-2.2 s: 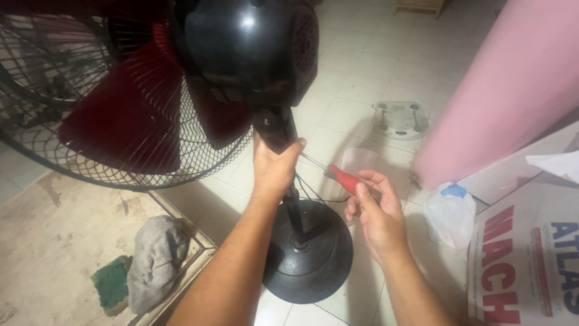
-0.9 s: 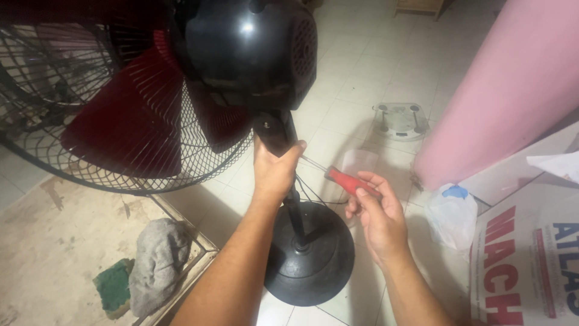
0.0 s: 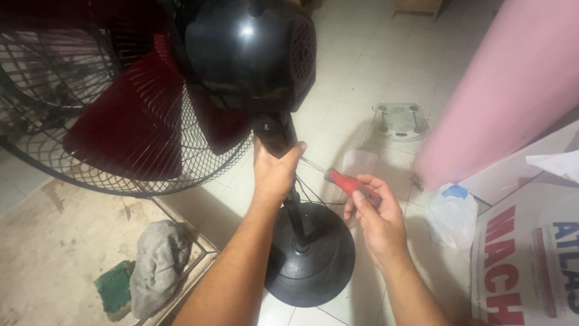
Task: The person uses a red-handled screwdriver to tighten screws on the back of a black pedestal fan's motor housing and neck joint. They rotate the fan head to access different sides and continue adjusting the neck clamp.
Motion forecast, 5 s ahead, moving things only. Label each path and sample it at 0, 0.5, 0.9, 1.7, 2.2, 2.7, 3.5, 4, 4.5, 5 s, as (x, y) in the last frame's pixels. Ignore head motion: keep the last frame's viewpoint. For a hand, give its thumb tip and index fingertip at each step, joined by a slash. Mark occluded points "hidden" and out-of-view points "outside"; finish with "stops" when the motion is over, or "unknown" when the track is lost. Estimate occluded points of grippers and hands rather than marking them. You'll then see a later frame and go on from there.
right hand: (357, 195)/(357, 179) (363, 188)/(357, 182) stops

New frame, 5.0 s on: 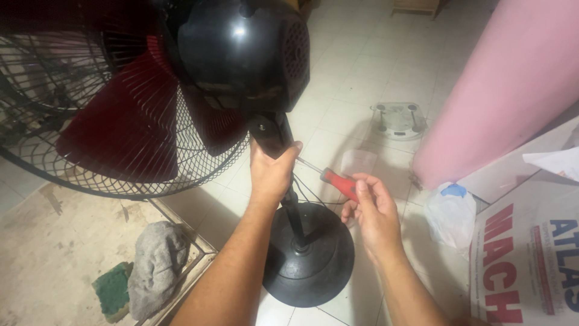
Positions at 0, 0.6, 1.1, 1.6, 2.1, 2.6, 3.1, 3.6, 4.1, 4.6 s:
left hand: (298, 145)/(280, 131) (299, 145)/(280, 129) (298, 145)/(279, 128) (298, 145)/(278, 126) (299, 146)/(280, 129) (299, 146)/(279, 127) (301, 143)/(280, 120) stops

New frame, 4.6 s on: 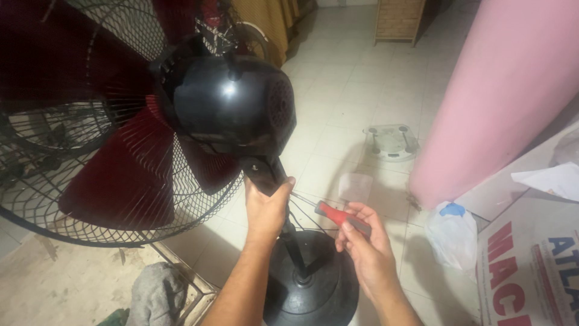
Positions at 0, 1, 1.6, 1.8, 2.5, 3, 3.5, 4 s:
left hand: (290, 181)/(270, 161) (296, 205)/(282, 176) (288, 194)/(277, 179) stops
right hand: (347, 222)/(346, 208) (349, 219)/(346, 210) (352, 218)/(346, 210) (356, 214)/(344, 213) (346, 219)/(343, 209) (344, 213)/(340, 212) (348, 209)/(344, 207) (352, 202)/(346, 202)

